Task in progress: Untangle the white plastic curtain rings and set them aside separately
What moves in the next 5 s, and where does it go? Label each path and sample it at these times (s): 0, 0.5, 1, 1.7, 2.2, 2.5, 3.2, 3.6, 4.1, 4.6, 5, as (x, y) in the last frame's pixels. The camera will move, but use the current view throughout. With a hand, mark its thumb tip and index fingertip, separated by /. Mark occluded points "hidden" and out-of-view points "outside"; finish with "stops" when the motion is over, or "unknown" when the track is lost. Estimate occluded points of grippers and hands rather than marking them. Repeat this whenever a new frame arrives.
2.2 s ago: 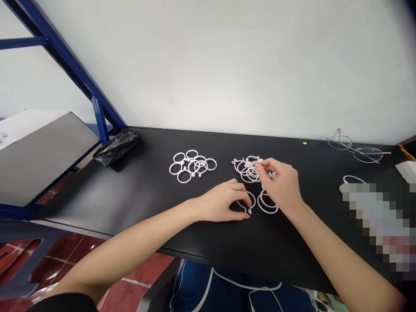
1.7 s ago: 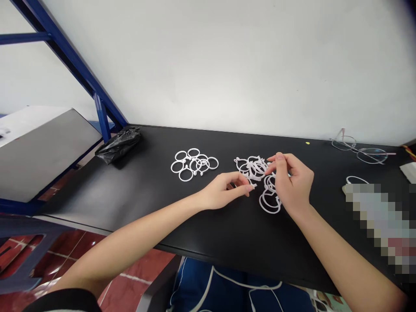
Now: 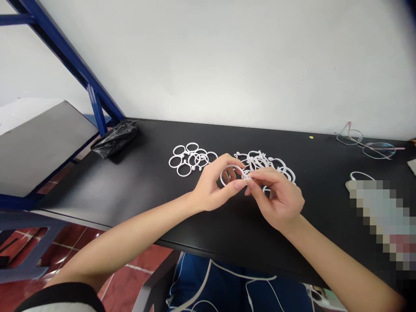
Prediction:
white plastic curtain ring: (232, 177) (226, 180) (224, 181) (222, 187) (221, 189) (221, 189) (221, 189) (230, 189) (234, 188) (221, 162) (212, 165)
left hand: (247, 186)/(247, 169) (231, 171)/(237, 181) (234, 171)/(235, 183) (225, 175)/(232, 186) (224, 174)/(230, 190) (224, 173)/(230, 189) (224, 174)/(229, 190) (245, 188)/(231, 194) (245, 191)/(233, 200) (243, 160)/(221, 181) (200, 145)/(208, 154)
right hand: (247, 184)/(247, 179) (246, 189)/(245, 195) (238, 191)/(239, 200) (235, 197)/(236, 206) (232, 199)/(237, 213) (233, 199)/(238, 214) (233, 199)/(237, 212) (246, 190)/(245, 201) (247, 180)/(246, 188) (241, 182)/(235, 164) (240, 182)/(234, 165)

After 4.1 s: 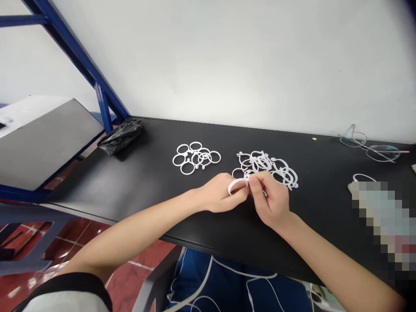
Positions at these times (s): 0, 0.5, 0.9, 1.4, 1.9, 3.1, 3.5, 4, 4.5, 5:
white plastic curtain ring: (238, 186) (226, 161) (217, 164) (206, 168) (195, 171) stops
white plastic curtain ring: (239, 174) (239, 174) (239, 174) (239, 174) (239, 174) (243, 175) (246, 173) (246, 166) stops
left hand: (249, 190)/(236, 198) (247, 159)/(225, 179) (204, 144)/(212, 153) (202, 138)/(217, 150) (242, 158)/(236, 166) (248, 187)/(245, 173) (251, 185)/(248, 168) (249, 173)/(243, 163) (243, 162)/(244, 157) (250, 163)/(255, 168)
right hand: (251, 179)/(249, 187) (244, 181)/(239, 164) (243, 181)/(238, 165) (243, 181)/(238, 166) (249, 179)/(243, 169) (270, 170)/(263, 161) (263, 168)/(258, 161) (259, 166)/(252, 162) (252, 169)/(250, 176) (256, 170)/(256, 176)

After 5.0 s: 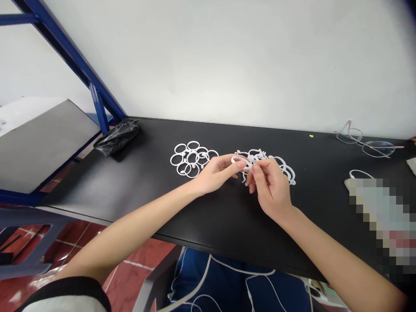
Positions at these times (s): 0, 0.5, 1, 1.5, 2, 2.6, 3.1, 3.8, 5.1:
white plastic curtain ring: (241, 163) (239, 165) (238, 166) (238, 167) (238, 166) (239, 167) (243, 174) (204, 153) (205, 147)
left hand: (247, 161)/(252, 166) (244, 162)/(245, 168) (245, 168)/(244, 168) (245, 169)/(243, 168) (246, 168)/(244, 166) (246, 169)/(245, 168) (249, 178)/(245, 178) (220, 153)/(235, 157) (232, 155)/(234, 161)
right hand: (253, 168)/(253, 174) (253, 167)/(255, 182) (252, 171)/(254, 184) (253, 173)/(252, 185) (252, 171)/(253, 183) (253, 172)/(252, 184) (257, 170)/(258, 183) (258, 169)/(252, 179) (248, 170)/(246, 168)

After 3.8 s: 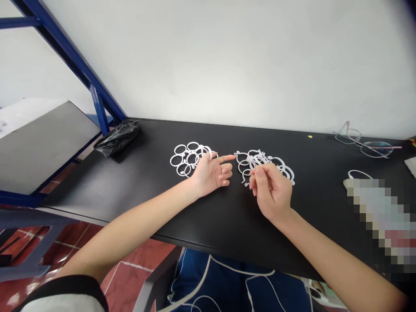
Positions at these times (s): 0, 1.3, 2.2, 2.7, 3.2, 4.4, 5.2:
white plastic curtain ring: hidden hidden (254, 167) (245, 168) (250, 164) (256, 158) (242, 171)
white plastic curtain ring: (251, 178) (252, 176) (247, 178) (247, 180) (246, 175) (250, 186) (247, 186)
left hand: (220, 153)/(234, 158) (232, 156)/(234, 162) (244, 166)/(241, 165) (248, 176)/(246, 172) (253, 178)/(242, 181) (247, 186)/(251, 176) (253, 181)/(252, 164)
right hand: (257, 170)/(252, 179) (248, 171)/(246, 168) (253, 165)/(249, 170) (252, 169)/(249, 172) (254, 166)/(257, 164) (253, 170)/(250, 168) (252, 171)/(252, 164)

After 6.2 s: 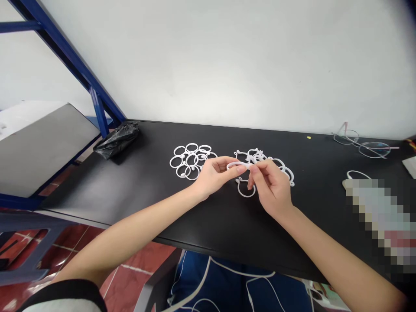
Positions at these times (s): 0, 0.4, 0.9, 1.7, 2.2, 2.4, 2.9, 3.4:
white plastic curtain ring: (237, 166) (236, 169) (236, 168) (240, 165) (218, 157) (211, 158) (206, 161) (206, 161)
left hand: (247, 167)/(243, 165) (247, 172)/(243, 169) (247, 171)/(244, 169) (240, 157)/(239, 179) (211, 151)/(224, 155) (204, 151)/(218, 154) (217, 158)/(225, 156) (218, 160)/(230, 160)
right hand: (252, 168)/(251, 176) (253, 170)/(254, 181) (253, 169)/(253, 181) (255, 169)/(255, 180) (253, 169)/(254, 180) (253, 169)/(252, 180) (250, 171)/(249, 181) (243, 183)/(237, 182)

